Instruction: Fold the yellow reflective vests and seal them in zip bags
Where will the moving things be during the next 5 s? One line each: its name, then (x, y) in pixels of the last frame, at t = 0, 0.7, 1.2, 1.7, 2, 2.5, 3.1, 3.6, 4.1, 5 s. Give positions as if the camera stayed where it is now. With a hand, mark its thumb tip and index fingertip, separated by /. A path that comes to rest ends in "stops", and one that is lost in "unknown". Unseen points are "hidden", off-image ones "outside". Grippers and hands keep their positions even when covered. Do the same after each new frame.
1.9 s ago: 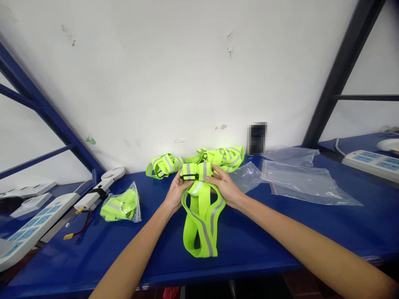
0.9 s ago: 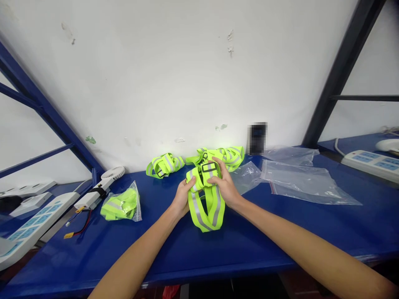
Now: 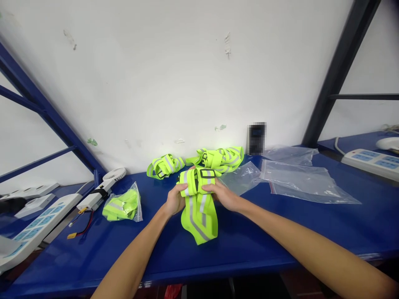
yellow reflective vest: (199, 199) (199, 182) (199, 177) (197, 175) (200, 177) (204, 180) (202, 182) (202, 181) (204, 182) (193, 183)
clear zip bag: (243, 178) (243, 178) (243, 178) (243, 178) (243, 178) (243, 178) (243, 178) (243, 178) (243, 178) (235, 182)
left hand: (189, 185)/(199, 172) (185, 173)/(199, 172) (193, 176)/(200, 175) (196, 180)/(192, 172) (199, 182)/(196, 174) (205, 192)/(195, 166) (203, 186)/(193, 168) (204, 184)/(196, 168) (203, 184)/(195, 170) (195, 186)/(186, 179)
right hand: (203, 185)/(199, 172) (207, 176)/(204, 174) (206, 185)/(202, 165) (213, 188)/(194, 174) (205, 192)/(195, 177) (209, 176)/(207, 176) (203, 202)/(200, 178) (203, 199)/(201, 178) (205, 193)/(202, 178) (246, 193)/(226, 178)

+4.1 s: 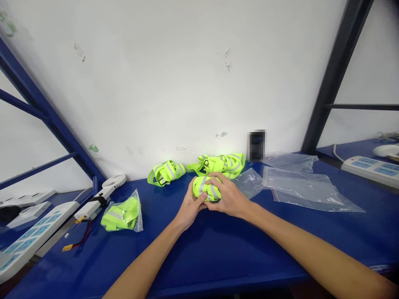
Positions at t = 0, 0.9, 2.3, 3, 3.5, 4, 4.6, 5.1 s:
yellow reflective vest: (206, 189) (195, 190) (199, 191) (208, 198) (211, 198) (211, 197) (212, 197) (228, 196)
clear zip bag: (249, 183) (239, 189) (239, 189) (242, 194) (240, 190) (241, 191) (237, 188) (228, 196)
left hand: (206, 191)/(197, 177) (198, 193)/(188, 186) (200, 192)/(192, 187) (213, 205)/(208, 189) (214, 203)/(210, 187) (201, 187)/(199, 176) (205, 194)/(210, 192) unknown
right hand: (208, 201)/(205, 185) (249, 200)/(229, 185) (216, 212)/(209, 175) (211, 219)/(204, 180) (216, 217)/(206, 180) (211, 214)/(201, 183) (209, 209)/(200, 190) (207, 216)/(193, 204)

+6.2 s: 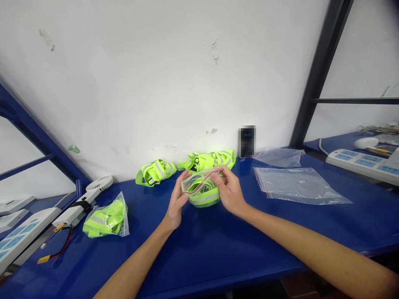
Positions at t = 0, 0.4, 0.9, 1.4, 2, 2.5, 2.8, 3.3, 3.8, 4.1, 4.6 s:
yellow reflective vest: (203, 190) (194, 213) (188, 224) (187, 238) (187, 236) (187, 237) (190, 236) (191, 237) (190, 240) (189, 237) (193, 251)
clear zip bag: (203, 188) (194, 212) (188, 226) (187, 239) (187, 239) (187, 239) (190, 239) (191, 240) (190, 243) (189, 241) (192, 254)
left hand: (186, 192)/(188, 172) (186, 185)/(187, 186) (192, 187)/(192, 197) (196, 199)/(195, 200) (197, 197)/(196, 201) (198, 199)/(198, 203) (198, 199)/(196, 202) (198, 199)/(193, 203) (197, 197)/(192, 201) (192, 198)/(190, 201) (197, 208)/(196, 211)
right hand: (213, 174)/(212, 175) (201, 185)/(195, 187) (205, 202)/(204, 195) (201, 205)/(201, 206) (198, 203)/(202, 207) (198, 206)/(202, 207) (199, 205)/(202, 207) (197, 201)/(200, 205) (197, 202)/(201, 207) (198, 203)/(203, 208) (197, 209)/(203, 213)

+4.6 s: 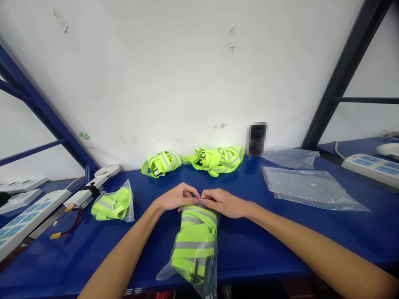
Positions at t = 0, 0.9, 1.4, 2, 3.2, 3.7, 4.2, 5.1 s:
yellow reflective vest: (195, 243) (196, 248) (193, 238) (191, 239) (191, 242) (194, 246) (196, 243) (205, 244)
clear zip bag: (195, 245) (195, 249) (193, 240) (191, 242) (191, 244) (194, 248) (196, 245) (206, 247)

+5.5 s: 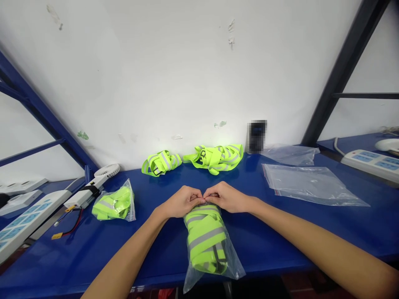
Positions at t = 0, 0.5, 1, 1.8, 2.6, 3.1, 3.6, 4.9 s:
yellow reflective vest: (206, 239) (72, 155) (129, 178) stops
clear zip bag: (208, 243) (67, 152) (129, 179) stops
yellow reflective vest: (161, 163) (161, 163) (161, 163) (161, 163) (163, 157) (175, 174) (191, 196) (209, 182)
clear zip bag: (300, 179) (299, 180) (288, 178) (183, 184) (176, 185) stops
left hand: (209, 200)/(203, 207) (34, 150)/(42, 146) (118, 185)/(121, 189) (169, 166)/(173, 163) (155, 155)/(151, 151) unknown
right hand: (205, 198)/(205, 205) (286, 191)/(281, 171) (273, 184)/(266, 183) (229, 173)/(218, 168) (214, 193)/(210, 192) (223, 176)/(220, 176) (212, 195)/(210, 187) (221, 156)/(207, 159)

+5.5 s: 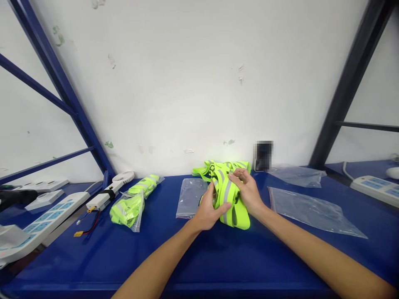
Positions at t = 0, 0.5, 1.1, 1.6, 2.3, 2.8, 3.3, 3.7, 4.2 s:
left hand: (231, 202)/(222, 177) (245, 213)/(238, 187) (229, 201)/(228, 186) (230, 201)/(222, 182) (232, 202)/(227, 183) (236, 203)/(231, 185) (234, 200)/(227, 182) (233, 202)/(223, 184) (239, 207)/(227, 187)
right hand: (230, 175)/(234, 173) (230, 187)/(224, 179) (232, 198)/(217, 181) (231, 186)/(222, 175) (226, 185)/(225, 181) (239, 178)/(238, 170) (237, 180)/(231, 176) (238, 178)/(233, 176) (244, 173)/(241, 171)

